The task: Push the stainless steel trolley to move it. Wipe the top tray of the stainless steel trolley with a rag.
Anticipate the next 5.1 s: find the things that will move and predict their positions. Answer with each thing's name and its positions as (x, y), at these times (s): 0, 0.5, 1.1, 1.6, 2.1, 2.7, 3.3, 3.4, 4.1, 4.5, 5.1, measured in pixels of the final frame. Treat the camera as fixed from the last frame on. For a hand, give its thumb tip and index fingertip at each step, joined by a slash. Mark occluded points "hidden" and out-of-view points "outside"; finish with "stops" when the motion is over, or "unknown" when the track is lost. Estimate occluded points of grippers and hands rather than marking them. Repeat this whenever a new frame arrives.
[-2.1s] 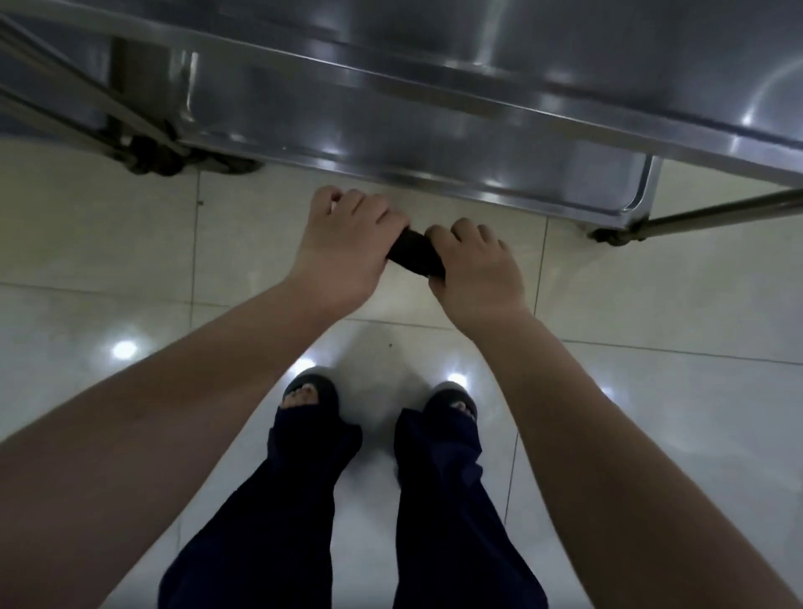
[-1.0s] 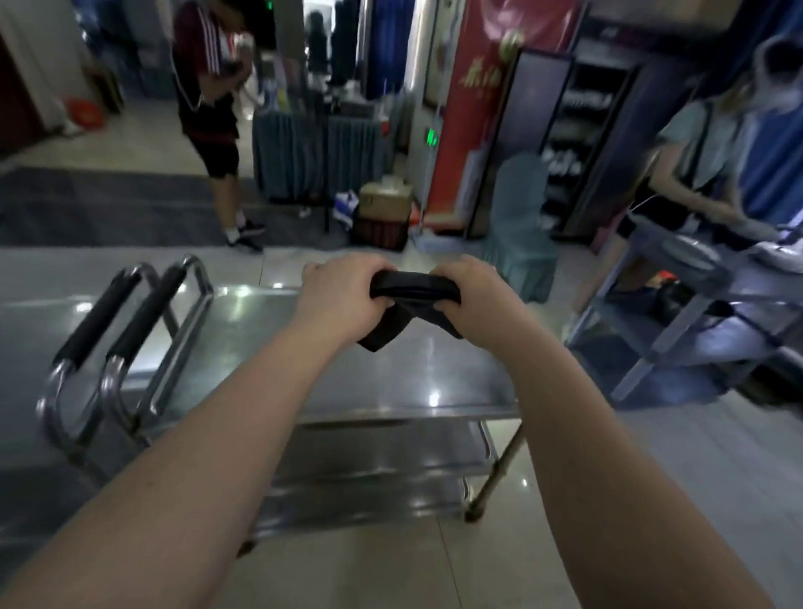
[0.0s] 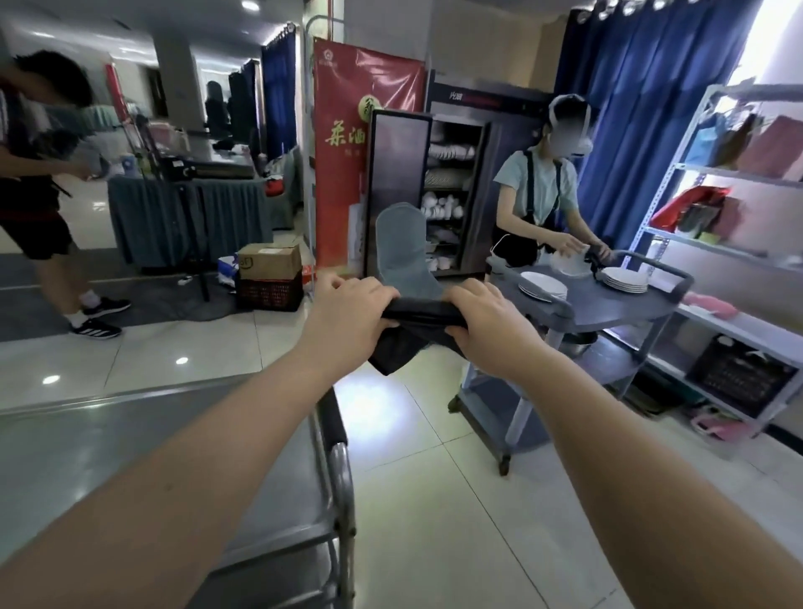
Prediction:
black rag: (418, 321) (421, 272) (409, 217) (338, 189) (252, 185) (159, 225) (89, 297) (71, 307) (119, 377) (118, 448) (70, 532)
left hand: (394, 315)/(395, 299) (401, 263)/(403, 256) (396, 213)/(396, 206) (329, 187)/(328, 180) (243, 181)/(243, 179) (157, 231)/(150, 226) (97, 304)/(79, 304) (86, 313)/(67, 314) (140, 374)/(128, 380) (130, 448)/(124, 457) (122, 534)/(116, 559)
right hand: (449, 325)/(443, 306) (443, 267)/(437, 256) (423, 212)/(417, 205) (349, 183)/(342, 179) (261, 180)/(252, 175) (160, 219)/(150, 218) (82, 288)/(69, 289) (64, 298)/(50, 301) (95, 377)/(97, 384) (93, 452)/(93, 459) (84, 524)/(46, 567)

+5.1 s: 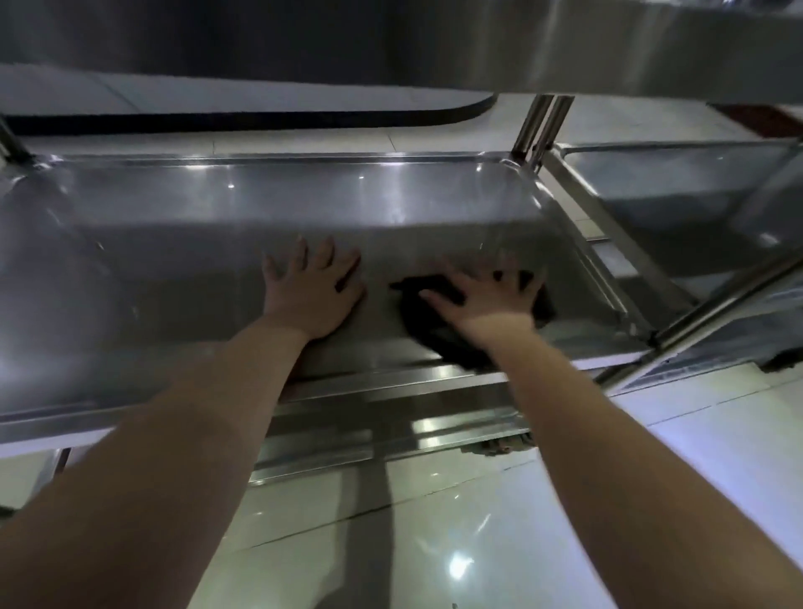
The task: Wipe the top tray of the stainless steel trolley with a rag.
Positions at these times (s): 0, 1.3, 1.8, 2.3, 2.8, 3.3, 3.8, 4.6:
black rag: (462, 314) (577, 279) (604, 306) (585, 312) (558, 227) (548, 312) (340, 327) (259, 312)
left hand: (363, 277)/(356, 247) (393, 269)/(381, 238) (392, 268)/(381, 240) (393, 270)/(383, 242) (401, 280)/(389, 244) (365, 252)/(370, 238) (344, 324)/(357, 283) (316, 327)/(322, 290)
right hand: (434, 287)/(455, 262) (539, 274)/(547, 245) (557, 309)/(557, 276) (556, 318)/(552, 286) (521, 234)/(522, 209) (514, 314)/(511, 279) (381, 277)/(377, 255) (359, 310)/(363, 274)

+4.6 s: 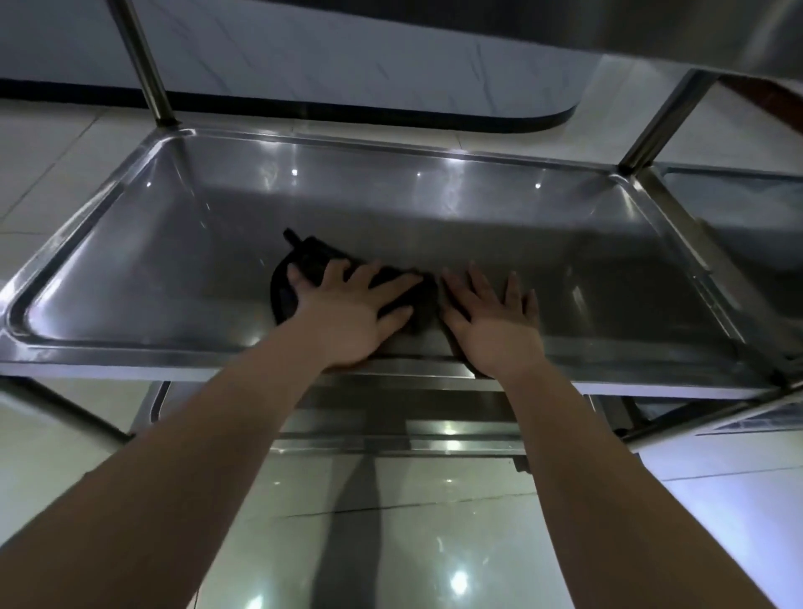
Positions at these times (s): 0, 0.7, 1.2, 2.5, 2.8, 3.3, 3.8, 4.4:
black rag: (351, 289) (233, 309) (321, 319) (161, 233) (90, 339) (353, 340) (272, 343) (476, 346)
left hand: (405, 312)/(411, 277) (295, 318)/(297, 281) (353, 323)/(356, 282) (220, 232)/(220, 204) (161, 340)/(173, 296) (423, 365)/(425, 324) (365, 348)/(360, 306) (451, 298)/(449, 271)
right hand: (441, 302)/(447, 268) (440, 302)/(446, 268) (445, 299)/(446, 269) (287, 283)/(292, 250) (302, 285)/(305, 255) (447, 311)/(446, 279) (452, 302)/(448, 280) (492, 348)/(489, 312)

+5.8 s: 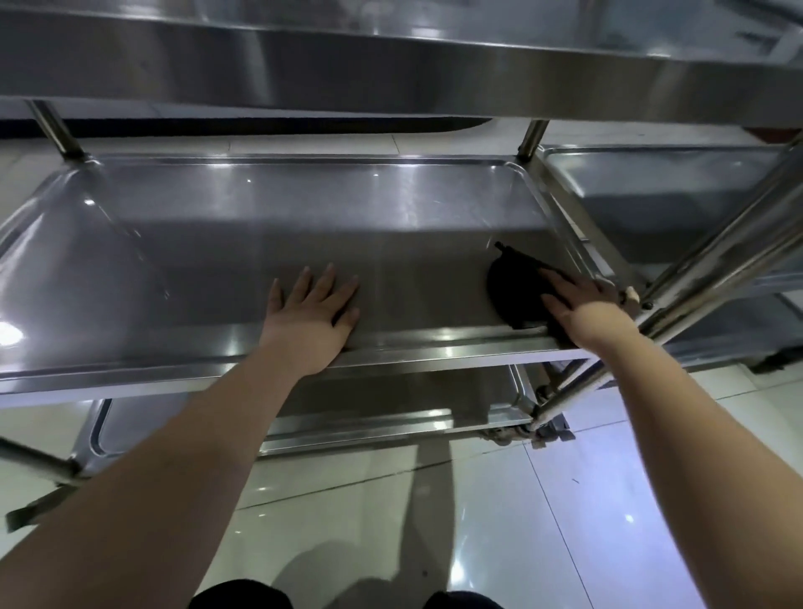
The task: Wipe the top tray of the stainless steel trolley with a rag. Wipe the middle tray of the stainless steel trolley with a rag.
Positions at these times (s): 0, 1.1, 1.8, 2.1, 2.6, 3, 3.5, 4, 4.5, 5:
black rag: (546, 294) (437, 441) (423, 405) (429, 349) (437, 391) (395, 324) (432, 353) (450, 397) (398, 394) (361, 338)
left hand: (353, 307)/(354, 274) (437, 451)/(436, 418) (377, 387)/(376, 364) (373, 394)/(375, 369) (377, 395)/(376, 369) (377, 394)/(374, 368) (377, 392)/(373, 367) (367, 393)/(371, 367) (292, 386)/(290, 361) (294, 384)/(290, 358)
right hand: (538, 293)/(537, 268) (473, 442)/(468, 416) (408, 410)/(409, 383) (411, 350)/(415, 327) (424, 385)/(425, 361) (397, 325)/(396, 306) (427, 358)/(424, 336) (426, 405)/(427, 379) (386, 403)/(387, 376) (347, 352)/(350, 330)

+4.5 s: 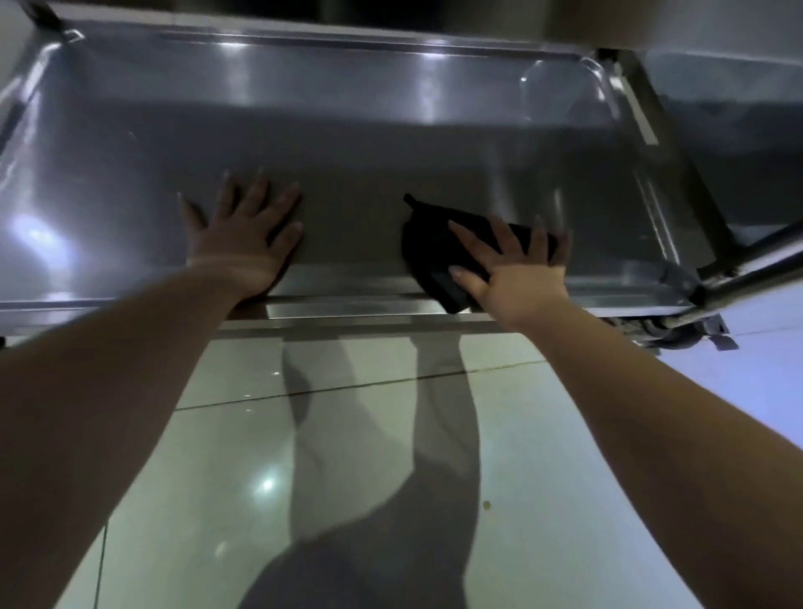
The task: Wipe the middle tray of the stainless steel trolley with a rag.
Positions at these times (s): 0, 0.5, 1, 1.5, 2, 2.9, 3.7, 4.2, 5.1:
black rag: (474, 251) (413, 154) (394, 131) (446, 244) (391, 249) (260, 253) (235, 212) (247, 148) (90, 252)
left hand: (295, 222)/(291, 183) (297, 220)/(291, 176) (296, 217)/(292, 175) (293, 215)/(290, 173) (291, 214)/(289, 173) (286, 247)/(291, 209) (278, 227)/(278, 194) (287, 149)/(280, 119) (130, 254)/(130, 219)
right hand: (454, 263)/(458, 219) (388, 176)/(394, 141) (371, 135)/(381, 103) (449, 259)/(452, 220) (377, 271)/(370, 229) (329, 218)/(334, 192) (334, 239)/(335, 199) (329, 238)/(333, 198) (326, 239)/(332, 200)

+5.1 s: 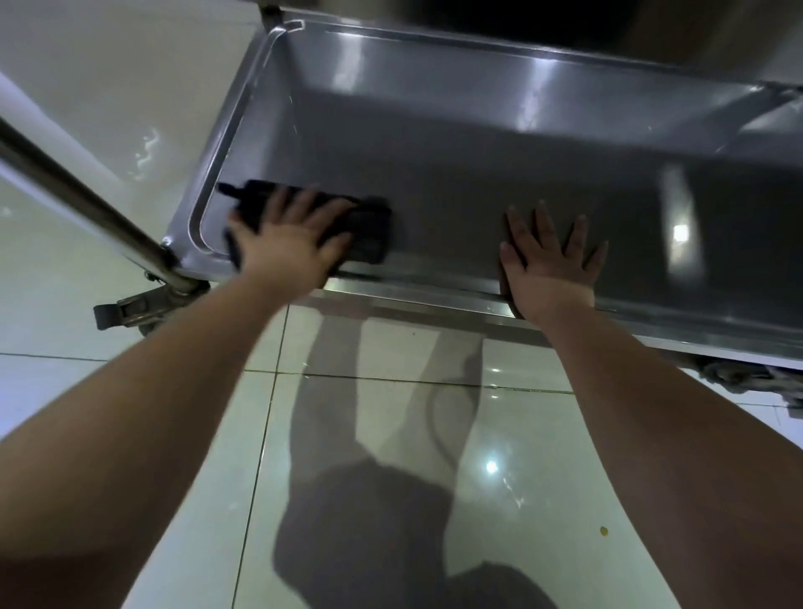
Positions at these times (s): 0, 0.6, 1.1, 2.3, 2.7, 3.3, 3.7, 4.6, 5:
black rag: (309, 229) (245, 233) (312, 141) (317, 255) (527, 293) (498, 281) (588, 293) (752, 313) (775, 193)
left hand: (342, 235)/(340, 204) (282, 231)/(279, 199) (351, 145)/(345, 120) (351, 261)/(351, 227) (571, 314)/(577, 278) (534, 291)/(537, 252) (506, 241)/(497, 197) (603, 267)/(621, 229) (610, 267)/(629, 230)
right hand: (507, 247)/(516, 210) (418, 245)/(422, 206) (423, 241)/(425, 202) (580, 252)/(581, 219) (611, 263)/(618, 228) (623, 258)/(620, 229) (565, 286)/(564, 246) (727, 309)/(747, 262) (747, 191)/(769, 162)

